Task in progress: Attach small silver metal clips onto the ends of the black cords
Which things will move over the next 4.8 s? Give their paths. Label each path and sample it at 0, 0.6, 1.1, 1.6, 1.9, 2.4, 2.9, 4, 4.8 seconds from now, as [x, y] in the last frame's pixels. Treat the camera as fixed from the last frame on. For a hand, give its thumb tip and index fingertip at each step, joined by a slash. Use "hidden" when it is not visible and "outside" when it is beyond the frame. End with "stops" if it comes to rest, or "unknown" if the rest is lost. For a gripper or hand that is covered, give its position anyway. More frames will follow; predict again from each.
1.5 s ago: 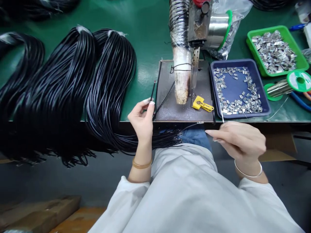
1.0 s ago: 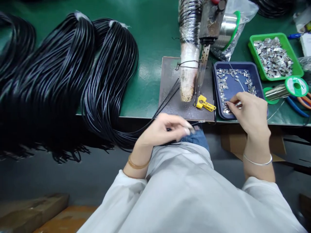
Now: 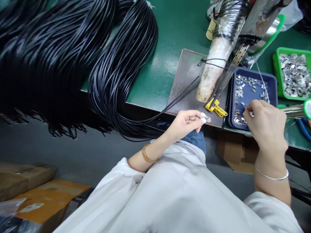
thin solder wire: [262, 81] [214, 112] hidden hidden hidden hidden [214, 120] [212, 113] [212, 114]
small silver metal clip: [245, 108] [218, 116] [210, 119] [210, 118] [209, 120] [210, 124] [210, 117] [209, 111] [209, 112]
left hand: [208, 121]/[206, 122] [211, 119]/[207, 122] [211, 123]/[207, 125] [213, 126]/[207, 126] [214, 128]/[206, 130] [210, 129]/[210, 127] [208, 118]/[207, 118] [208, 112]/[206, 114] [209, 113]/[206, 114]
right hand: [247, 110]/[249, 111] [225, 120]/[228, 123] [214, 120]/[214, 119] [211, 121]/[212, 119] [210, 123]/[210, 120] [212, 122]/[213, 120] [214, 122]/[217, 122] [211, 117]/[213, 117] [211, 118]/[214, 119]

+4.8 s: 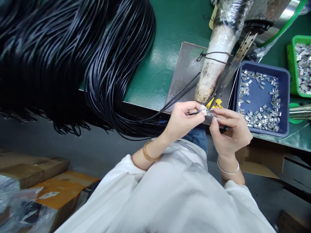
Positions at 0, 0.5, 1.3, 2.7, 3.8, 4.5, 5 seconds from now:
black cord: [194, 113] [195, 113] [195, 113] [193, 114] [193, 115] [192, 122] [192, 116]
small silver metal clip: [209, 113] [210, 111] [210, 111] [208, 111] [209, 111] [207, 122] [209, 114]
left hand: [209, 114]/[206, 115] [209, 113]/[208, 115] [208, 113]/[209, 114] [207, 113]/[207, 115] [205, 114]/[205, 116] [210, 128]/[206, 127] [211, 116]/[207, 117]
right hand: [212, 119]/[215, 121] [212, 118]/[214, 117] [211, 117]/[212, 117] [210, 116]/[212, 117] [212, 119]/[214, 119] [207, 124]/[208, 125] [216, 121]/[218, 121]

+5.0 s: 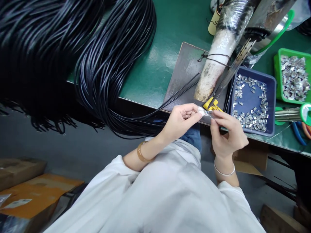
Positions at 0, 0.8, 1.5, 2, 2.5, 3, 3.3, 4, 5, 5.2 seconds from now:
black cord: [191, 115] [192, 115] [192, 115] [192, 135] [191, 116] [191, 116] [194, 126] [192, 126] hidden hidden
black cord: [184, 88] [184, 88] [184, 88] [184, 88] [184, 88] [184, 88] [184, 88] [179, 100] [193, 120] [194, 119]
black cord: [186, 91] [186, 91] [186, 91] [186, 91] [186, 91] [186, 91] [186, 91] [180, 102] [190, 121] [191, 121]
thin solder wire: [210, 116] [208, 116] [209, 117] [209, 116] [210, 115] [208, 117] [222, 102] [249, 74] [221, 97] [220, 98]
small silver metal clip: [207, 113] [208, 112] [208, 112] [204, 138] [207, 111] [207, 112] [211, 130] [205, 126] hidden hidden
small silver metal clip: hidden hidden hidden hidden hidden hidden hidden [240, 104] [209, 121] [208, 122]
left hand: [209, 115]/[205, 117] [208, 114]/[207, 115] [207, 113]/[205, 116] [199, 139]/[199, 140] [207, 114]/[204, 115] [204, 113]/[202, 116] [205, 126]/[204, 123] [191, 112]/[192, 94] [210, 122]/[200, 129] [212, 124]/[202, 130]
right hand: [213, 120]/[215, 120] [207, 120]/[210, 120] [207, 119]/[210, 121] [268, 126]/[284, 122] [210, 119]/[211, 119] [207, 121]/[211, 123] [242, 126]/[243, 126] [240, 104]/[242, 104] [210, 120]/[210, 118] [211, 121]/[210, 119]

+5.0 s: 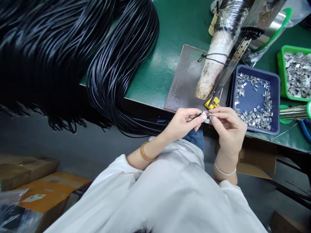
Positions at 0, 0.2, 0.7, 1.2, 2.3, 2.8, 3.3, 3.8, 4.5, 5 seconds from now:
black cord: [194, 117] [195, 117] [191, 118] [190, 113] [194, 109] [193, 109] [193, 111] [192, 115] [192, 114] [191, 113]
black cord: [191, 119] [192, 119] [191, 117] [191, 111] [191, 106] [191, 107] [190, 107] [190, 114] stops
thin solder wire: [221, 95] [220, 96] [217, 105] [214, 114] [209, 110] [210, 110] [211, 112] [210, 111] [209, 110] [208, 112]
small silver metal clip: [209, 118] [209, 119] [207, 114] [206, 114] [208, 107] [208, 108] [208, 109] [209, 117] [207, 108] [207, 108]
left hand: [210, 119]/[201, 126] [212, 121]/[203, 128] [208, 116]/[208, 119] [207, 113]/[205, 117] [207, 108]/[206, 112] [207, 110]/[207, 112] [204, 111]/[205, 113] [205, 119]/[206, 119] [204, 111]/[204, 114] [203, 112]/[207, 112]
right hand: [211, 117]/[210, 116] [212, 118]/[211, 117] [230, 115]/[226, 113] [218, 118]/[220, 117] [210, 115]/[210, 116] [210, 114]/[210, 114] [210, 116]/[212, 117] [213, 113]/[216, 114] [209, 112]/[210, 112] [208, 116]/[210, 116]

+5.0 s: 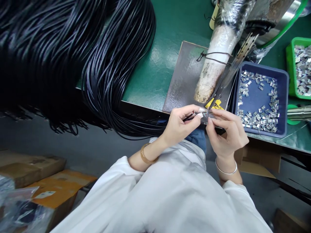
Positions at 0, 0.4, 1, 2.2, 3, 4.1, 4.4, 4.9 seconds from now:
black cord: [190, 117] [192, 122] [190, 118] [196, 136] hidden hidden hidden hidden
black cord: [190, 116] [190, 123] [189, 117] [184, 118] [198, 121] [194, 126] [195, 125] [193, 120]
thin solder wire: [208, 116] hidden hidden [263, 95] hidden [218, 102] [222, 99] [218, 109]
small silver metal clip: [207, 111] [208, 118] [210, 115] [211, 135] hidden hidden hidden hidden
small silver metal clip: hidden hidden hidden hidden [222, 117] [213, 125] [210, 123] [208, 119]
left hand: [203, 116]/[207, 116] [204, 123]/[210, 118] [205, 116]/[206, 118] [196, 117]/[196, 128] [209, 123]/[206, 120] [209, 128]/[208, 128] [209, 126]/[207, 127] [211, 121]/[207, 120]
right hand: [209, 119]/[211, 120] [208, 123]/[210, 122] [222, 120]/[227, 119] [268, 116]/[273, 114] [226, 121]/[230, 125] [214, 123]/[214, 121] [213, 124]/[212, 122] [227, 123]/[224, 120]

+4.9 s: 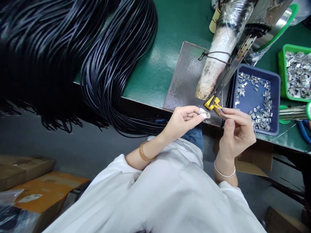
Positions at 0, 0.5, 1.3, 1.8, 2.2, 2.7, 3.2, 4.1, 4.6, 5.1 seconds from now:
black cord: [193, 116] [192, 115] [194, 109] [194, 110] [194, 112] [192, 114] [193, 112] [193, 119] [191, 117] [193, 112]
thin solder wire: [217, 106] [213, 115] [211, 111] [211, 110] [211, 114] [210, 111] [210, 109] hidden hidden [211, 110]
small silver metal clip: [208, 116] [209, 112] [209, 108] [209, 109] [209, 110] [208, 109] [209, 106] [207, 115] [209, 112] [210, 107]
left hand: [210, 117]/[207, 117] [211, 114]/[207, 116] [209, 109]/[207, 113] [210, 111]/[205, 114] [208, 111]/[205, 114] [212, 113]/[206, 116] [208, 110]/[205, 114] [205, 119]/[209, 115] [208, 114]/[205, 117] [210, 109]/[208, 113]
right hand: [226, 120]/[223, 117] [213, 119]/[216, 119] [211, 115]/[213, 115] [211, 114]/[213, 115] [210, 117]/[212, 118] [210, 115]/[211, 116] [209, 113]/[210, 112] [208, 117]/[209, 116] [225, 117]/[232, 112] [212, 114]/[213, 116]

